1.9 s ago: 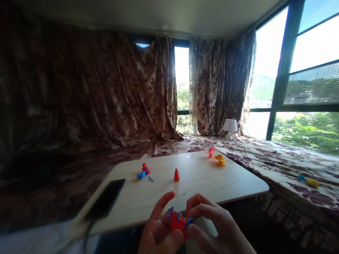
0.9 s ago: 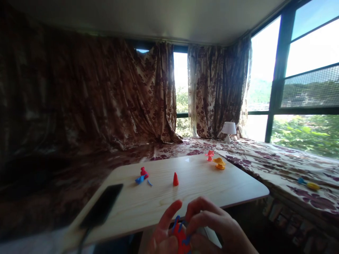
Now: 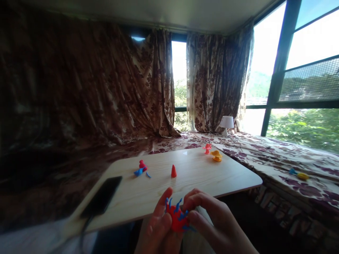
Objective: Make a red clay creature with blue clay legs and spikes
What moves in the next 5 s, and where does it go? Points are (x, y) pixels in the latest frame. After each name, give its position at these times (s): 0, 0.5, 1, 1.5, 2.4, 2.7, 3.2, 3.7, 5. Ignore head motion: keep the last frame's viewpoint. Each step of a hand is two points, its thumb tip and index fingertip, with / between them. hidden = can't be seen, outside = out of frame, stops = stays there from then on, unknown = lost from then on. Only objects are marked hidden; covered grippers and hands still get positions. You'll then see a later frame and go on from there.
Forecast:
red clay creature with blue legs: (177, 218) (177, 218) (175, 216) (176, 216) (176, 216) (176, 216) (175, 216) (176, 218) (178, 225)
left hand: (166, 213)/(171, 192) (167, 212)/(168, 190) (171, 213)/(165, 190) (171, 214)/(163, 187) (170, 210)/(166, 189) (168, 211)/(167, 189) (166, 209)/(165, 189) (167, 215)/(165, 187) (176, 214)/(165, 188)
right hand: (187, 212)/(185, 219) (188, 211)/(188, 217) (186, 217)/(185, 218) (187, 214)/(182, 216) (188, 209)/(187, 212) (188, 206)/(190, 217) (189, 206)/(185, 207) (183, 216)/(184, 223) (183, 211)/(182, 219)

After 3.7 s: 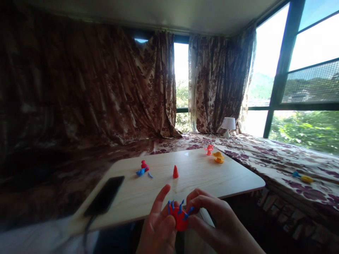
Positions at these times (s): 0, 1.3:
red clay creature with blue legs: (180, 218) (182, 225)
left hand: (171, 215)/(168, 187) (180, 214)/(168, 188)

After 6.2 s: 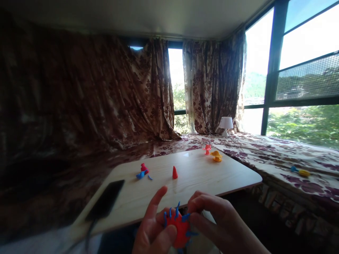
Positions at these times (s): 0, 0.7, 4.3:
red clay creature with blue legs: (179, 229) (180, 236) hidden
left hand: (173, 222)/(160, 187) (173, 225)/(177, 194) unknown
right hand: (187, 215)/(191, 225) (190, 226)/(179, 223) unknown

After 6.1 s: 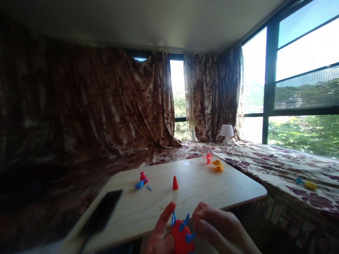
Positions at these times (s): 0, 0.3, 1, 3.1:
red clay creature with blue legs: (181, 236) (182, 235) outside hidden
right hand: (198, 220)/(198, 242) (196, 221)/(192, 237) (191, 233)/(186, 246) (190, 226)/(195, 238)

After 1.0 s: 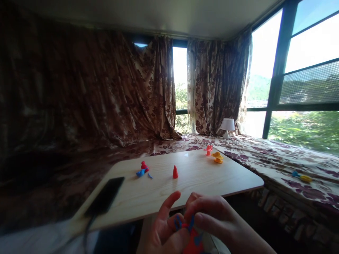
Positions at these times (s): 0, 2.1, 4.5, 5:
red clay creature with blue legs: (191, 238) hidden (189, 242) (186, 243)
right hand: (192, 215)/(186, 227) (191, 210)/(195, 220) (188, 229)/(190, 232) (189, 235)/(190, 234)

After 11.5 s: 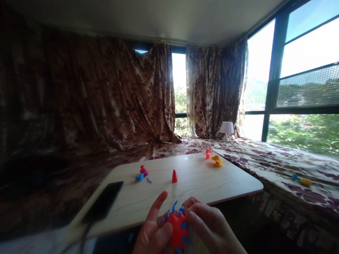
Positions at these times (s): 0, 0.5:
red clay creature with blue legs: (177, 228) (169, 217)
right hand: (189, 213)/(187, 231) (182, 226)/(186, 228)

